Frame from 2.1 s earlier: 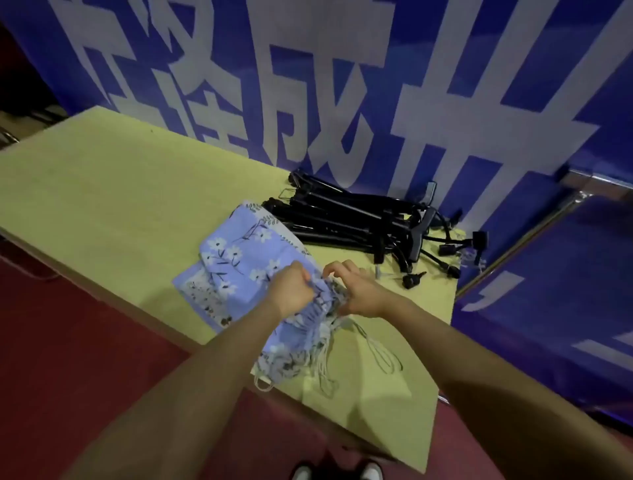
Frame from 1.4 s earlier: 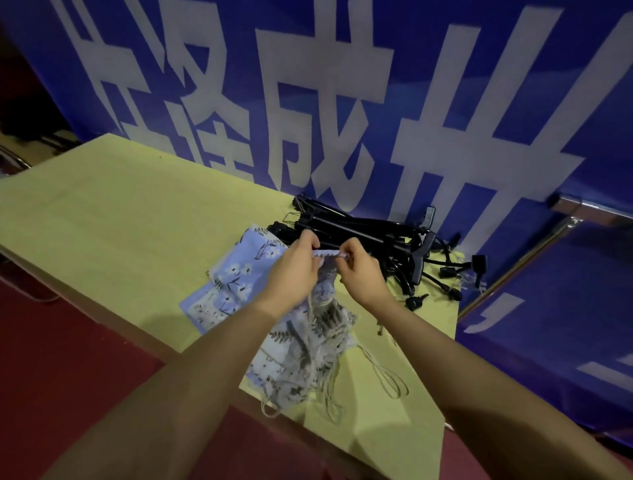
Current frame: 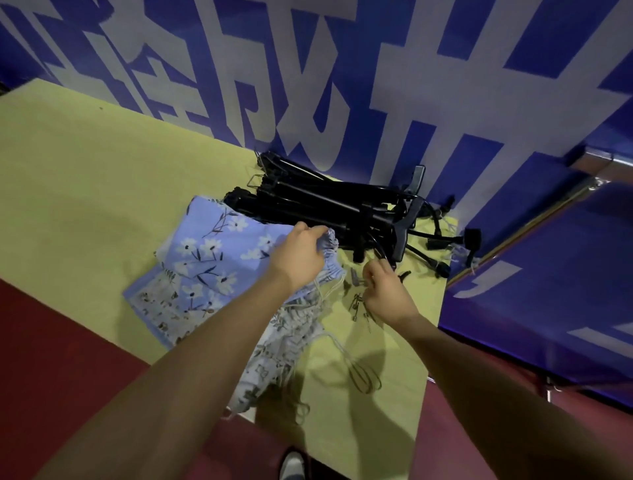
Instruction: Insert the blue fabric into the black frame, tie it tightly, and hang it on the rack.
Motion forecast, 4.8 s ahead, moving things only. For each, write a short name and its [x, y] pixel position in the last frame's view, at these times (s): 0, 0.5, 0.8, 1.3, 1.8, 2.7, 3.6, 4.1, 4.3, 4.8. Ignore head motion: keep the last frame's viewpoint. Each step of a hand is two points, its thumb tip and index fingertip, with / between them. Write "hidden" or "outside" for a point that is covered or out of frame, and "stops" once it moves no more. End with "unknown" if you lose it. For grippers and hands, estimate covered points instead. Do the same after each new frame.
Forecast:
blue floral drawstring bag: [242, 249] [248, 256] [242, 255] [229, 245] [235, 236] [251, 237] [236, 252] [242, 252] [238, 260] [254, 263]
black hand pump with hose: [336, 206] [336, 206] [336, 206] [336, 206] [336, 206] [340, 190] [348, 175] [356, 184] [368, 198] [394, 203]
small metal inflation needle: hidden hidden [365, 286] [287, 222] hidden hidden hidden hidden hidden hidden
left hand: [314, 245]/[323, 222] [314, 253]/[324, 231] [308, 246]/[319, 223] [262, 198]/[282, 170] [239, 165]/[266, 158] [271, 196]/[281, 194] [247, 171]/[226, 85] [257, 157]/[252, 85] [263, 164]/[285, 76] [292, 166]/[313, 122]
right hand: [370, 292]/[365, 282] [370, 299]/[367, 302] [369, 289]/[369, 289] [289, 227]/[286, 224] [315, 178]/[308, 178] [326, 206]/[330, 188] [322, 189]/[357, 167] [325, 182]/[340, 151] [342, 199]/[349, 165] [338, 208]/[350, 149]

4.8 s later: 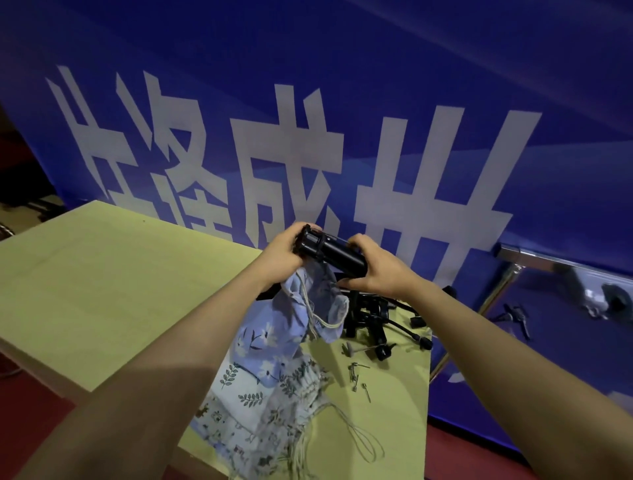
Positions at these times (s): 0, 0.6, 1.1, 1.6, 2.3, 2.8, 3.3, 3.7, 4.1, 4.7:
blue floral drawstring bag: [279, 325] [280, 332] [267, 327] [265, 331] [280, 322] [287, 315] [294, 306] [296, 267] [305, 280] [295, 292]
black hand pump with hose: [366, 267] [373, 293] [343, 297] [322, 268] [316, 245] [275, 244] [272, 241] [276, 212] [285, 214] [285, 227]
left hand: [307, 258]/[320, 232] [309, 252]/[310, 260] [299, 307]/[309, 265] [290, 287]/[279, 264] [295, 264]/[297, 231] [300, 248]/[288, 223] [285, 223]/[280, 221] [292, 190]/[277, 194] [300, 199]/[283, 208] [291, 224]/[283, 222]
right hand: [337, 284]/[343, 247] [346, 306]/[344, 280] [314, 316]/[313, 274] [302, 284]/[313, 267] [315, 243]/[326, 234] [280, 264]/[283, 249] [309, 241]/[308, 229] [310, 201]/[303, 200] [309, 229]/[307, 209] [322, 219]/[321, 229]

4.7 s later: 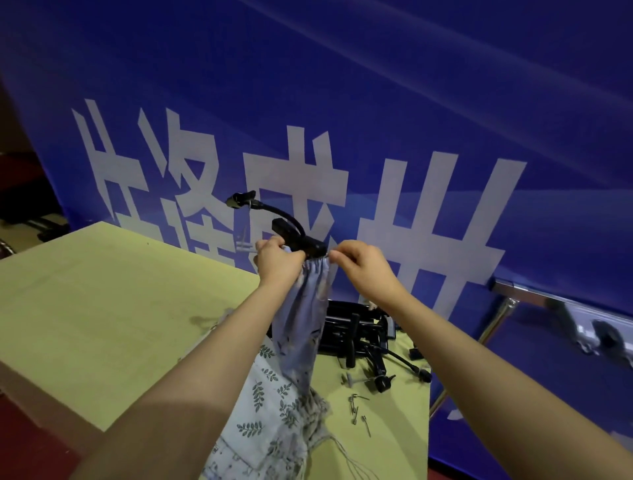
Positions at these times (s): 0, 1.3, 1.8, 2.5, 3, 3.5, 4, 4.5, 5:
blue floral drawstring bag: [302, 319] [330, 340] [327, 325] [440, 364] [525, 448] [542, 466] [575, 438] [506, 439] [526, 436]
black hand pump with hose: [302, 257] [285, 267] [290, 250] [398, 266] [475, 338] [496, 385] [541, 421] [543, 440] [549, 410]
left hand: [299, 253]/[292, 251] [320, 256]/[320, 244] [337, 241]/[334, 241] [449, 266]/[455, 269] [547, 346]/[553, 356] [582, 404]/[565, 393] [582, 352]/[598, 364] [578, 339]/[589, 347] [557, 355]/[569, 364]
right hand: [330, 250]/[328, 259] [323, 241]/[319, 256] [336, 227]/[334, 243] [470, 239]/[463, 262] [580, 330]/[588, 341] [595, 347]/[618, 373] [618, 368]/outside [609, 353]/[609, 357] [590, 359]/[593, 363]

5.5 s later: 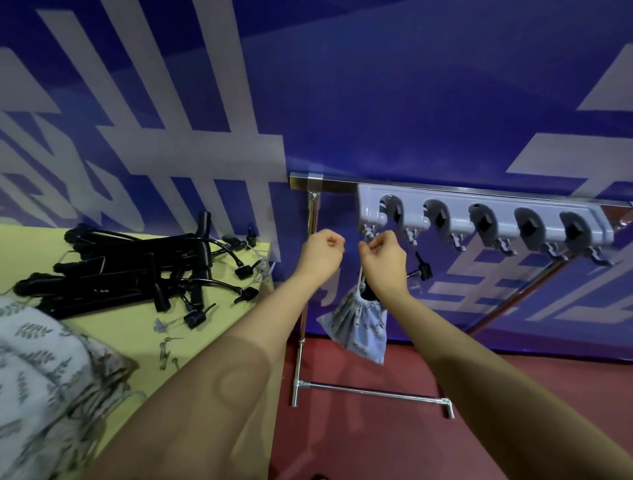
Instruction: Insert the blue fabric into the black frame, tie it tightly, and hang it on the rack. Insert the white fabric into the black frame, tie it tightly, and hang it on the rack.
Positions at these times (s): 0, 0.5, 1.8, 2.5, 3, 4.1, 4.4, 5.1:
blue floral drawstring bag: [356, 325] [309, 318] stops
black hand pump with hose: [374, 292] [340, 307] stops
white leaf-print drawstring bag: [40, 361] [40, 361] outside [30, 302] [71, 328] [65, 333] [46, 325] [37, 285]
small metal inflation needle: hidden hidden hidden hidden [116, 385] [112, 319] [7, 313] hidden
left hand: [335, 245]/[345, 244] [197, 288]/[204, 295] outside outside outside/[18, 276] [64, 337]/[86, 287] [53, 321]/[52, 264] outside
right hand: [363, 240]/[371, 247] [215, 290]/[211, 297] [54, 326]/[56, 315] outside [76, 282]/[92, 285] [152, 315]/[149, 315] [66, 304]/[61, 301] [2, 262]/outside

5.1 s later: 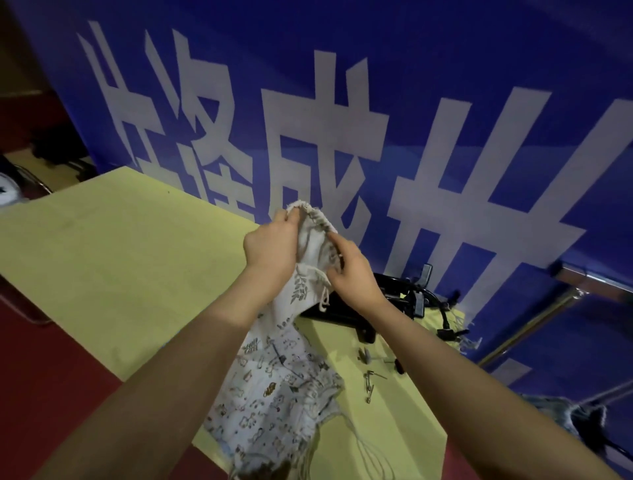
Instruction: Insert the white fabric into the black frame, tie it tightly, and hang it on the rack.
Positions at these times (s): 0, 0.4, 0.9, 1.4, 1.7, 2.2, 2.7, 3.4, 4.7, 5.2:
white leaf-print drawstring bag: [297, 282] [304, 279] [305, 297] [305, 297] [300, 298] [296, 305] [296, 302] [295, 312] [302, 324] [293, 338]
black hand pump with hose: [341, 307] [341, 307] [345, 300] [350, 294] [350, 276] [348, 267] [361, 252] [335, 258] [404, 312] [408, 350]
left hand: [277, 237]/[292, 203] [283, 250]/[298, 211] [287, 277]/[295, 241] [292, 280]/[301, 243] [287, 279]/[294, 240] [283, 276]/[292, 233] [285, 248]/[257, 194] [307, 246]/[304, 205] [307, 267]/[317, 256] [310, 295]/[336, 246]
right hand: [329, 266]/[328, 232] [346, 247]/[349, 228] [340, 309]/[346, 296] [349, 297]/[352, 284] [347, 288]/[360, 276] [370, 284]/[389, 265] [383, 273]/[399, 255] [346, 285]/[350, 239] [385, 310]/[387, 289] [389, 342]/[388, 320]

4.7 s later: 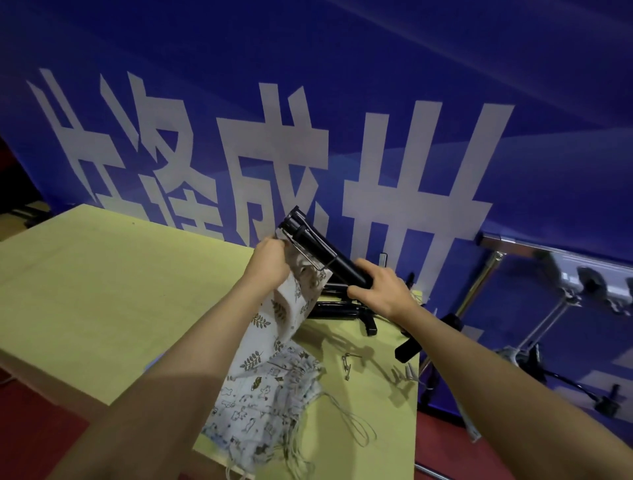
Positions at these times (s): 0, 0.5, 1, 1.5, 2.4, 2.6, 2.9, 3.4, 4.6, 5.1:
white leaf-print drawstring bag: [277, 312] [270, 325] [255, 302] [243, 287] [248, 300] [259, 319] [268, 312] [263, 335] [312, 295] [293, 315]
black hand pump with hose: [351, 274] [360, 306] [340, 297] [323, 279] [302, 244] [302, 247] [301, 241] [280, 253] [301, 235] [289, 242]
left hand: [275, 262]/[283, 252] [281, 285]/[298, 241] [290, 303]/[312, 260] [295, 285]/[293, 259] [299, 265]/[293, 240] [280, 252]/[289, 240] [267, 246]/[277, 224] [294, 237]/[279, 230] [312, 209]/[307, 196] [294, 213]/[284, 212]
right hand: [344, 286]/[344, 269] [352, 313]/[351, 297] [330, 316]/[340, 284] [305, 286]/[305, 257] [284, 242]/[280, 247] [279, 235]/[293, 240] [276, 247]/[279, 253] [268, 276]/[272, 257] [314, 208]/[306, 214] [283, 273]/[302, 250]

